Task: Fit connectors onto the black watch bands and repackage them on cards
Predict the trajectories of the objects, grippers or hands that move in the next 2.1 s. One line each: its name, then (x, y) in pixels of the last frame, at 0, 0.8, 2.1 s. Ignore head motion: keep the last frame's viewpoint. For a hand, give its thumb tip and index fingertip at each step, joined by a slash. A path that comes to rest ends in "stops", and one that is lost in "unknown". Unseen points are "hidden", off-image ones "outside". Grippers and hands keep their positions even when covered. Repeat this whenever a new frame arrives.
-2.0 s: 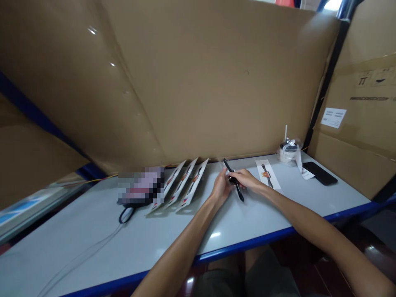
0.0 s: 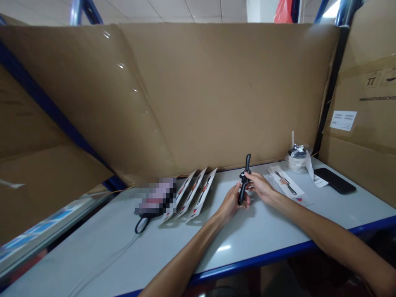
black two-handled band: (244, 179) (238, 174) (241, 180)
left hand: (241, 178)/(248, 189) (238, 180)/(240, 187) (239, 185)/(243, 192)
right hand: (242, 172)/(244, 178) (237, 175)/(238, 181) (241, 181)/(239, 179)

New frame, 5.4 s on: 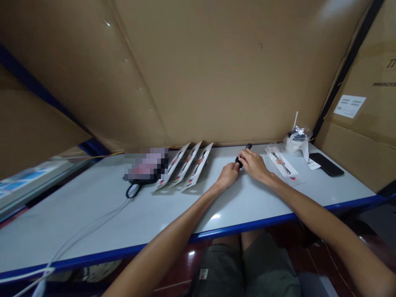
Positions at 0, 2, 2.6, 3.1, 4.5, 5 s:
black two-handled band: (240, 162) (239, 161) (235, 156) (234, 155) (249, 162) (231, 155)
square metal plate: hidden hidden hidden (241, 158) hidden (239, 176)
small black connector cap: hidden hidden (231, 155) (230, 155) (246, 155) (257, 160)
right hand: (239, 158)/(238, 158) (242, 156)/(239, 156) (244, 157)/(241, 159) (244, 155)/(245, 158) (245, 151)/(247, 150) (254, 160)/(254, 156)

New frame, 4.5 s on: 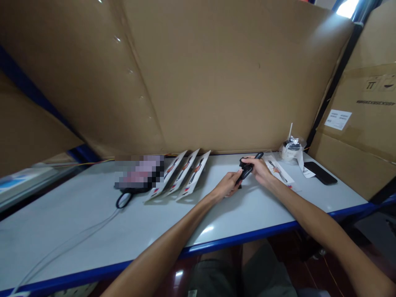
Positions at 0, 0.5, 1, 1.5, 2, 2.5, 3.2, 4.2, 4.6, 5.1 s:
black two-handled band: (247, 170) (230, 163) (228, 164) (224, 171) (229, 173) (229, 175) (231, 172) (231, 176) stops
white printed backing card: (195, 174) (195, 174) (195, 174) (195, 174) (195, 174) (195, 174) (195, 174) (205, 168) (212, 178) (217, 176)
clear plastic blister cover: (194, 176) (194, 176) (194, 176) (194, 176) (194, 176) (194, 176) (194, 176) (205, 169) (212, 178) (217, 176)
square metal plate: hidden (236, 185) (236, 185) (236, 185) (236, 185) (237, 184) (241, 176) hidden hidden hidden
small black connector cap: (244, 163) (255, 168) (249, 176) (249, 177) (247, 174) (244, 177) hidden hidden hidden hidden
left hand: (245, 168)/(239, 183) (228, 162)/(230, 172) (225, 167)/(229, 174) (220, 173)/(218, 176) (227, 174)/(223, 177) (220, 175)/(223, 170) (223, 172)/(229, 171) (207, 169)/(206, 170) (216, 174)/(208, 171) (209, 170)/(209, 171)
right hand: (243, 160)/(245, 159) (251, 168)/(251, 165) (248, 177)/(247, 172) (250, 171)/(249, 171) (249, 177)/(241, 172) (237, 182)/(236, 174) (241, 178)/(240, 176) stops

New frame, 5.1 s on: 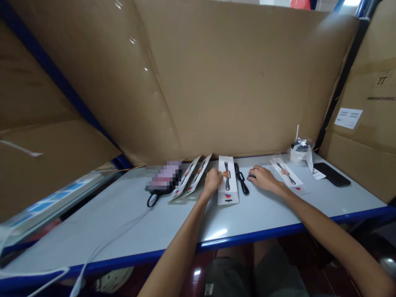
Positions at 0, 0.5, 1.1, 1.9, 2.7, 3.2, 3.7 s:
white printed backing card: (227, 179) (217, 171) (221, 172) (218, 172) (223, 173) (257, 177) (310, 182)
clear plastic blister cover: (227, 179) (217, 172) (220, 172) (216, 172) (217, 169) (217, 167) (220, 161)
left hand: (220, 174)/(220, 175) (218, 164)/(222, 163) (209, 160)/(226, 157) (209, 163)/(221, 162) unknown
right hand: (250, 178)/(250, 178) (251, 181)/(249, 179) (230, 181)/(233, 185) (229, 190)/(228, 176) (233, 187)/(231, 191) unknown

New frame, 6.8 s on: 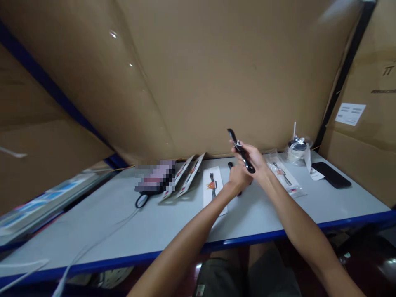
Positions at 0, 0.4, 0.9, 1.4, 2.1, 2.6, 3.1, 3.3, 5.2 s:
black two-handled band: (241, 150) (245, 151) (262, 139) (245, 152) (227, 162) (227, 164) stops
white printed backing card: (213, 189) (214, 192) (247, 180) (262, 177) stops
right hand: (239, 143)/(230, 143) (245, 144)/(240, 143) (260, 133)/(255, 129) (246, 142)/(243, 145) (226, 156)/(225, 162) (229, 162)/(231, 168) (230, 168)/(230, 172) (230, 169)/(230, 172) (232, 169)/(224, 169)

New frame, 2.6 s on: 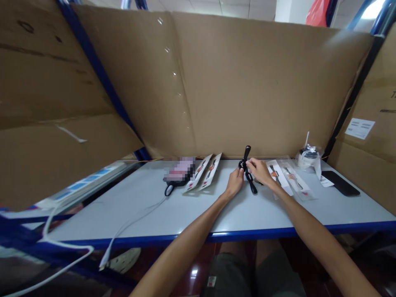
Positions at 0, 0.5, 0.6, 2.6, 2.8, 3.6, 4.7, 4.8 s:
right hand: (246, 162)/(247, 168) (245, 168)/(245, 172) (246, 169)/(245, 172) (247, 169)/(240, 169) (248, 168)/(240, 166) (244, 168)/(243, 164) (248, 170)/(243, 169) (248, 170)/(243, 168)

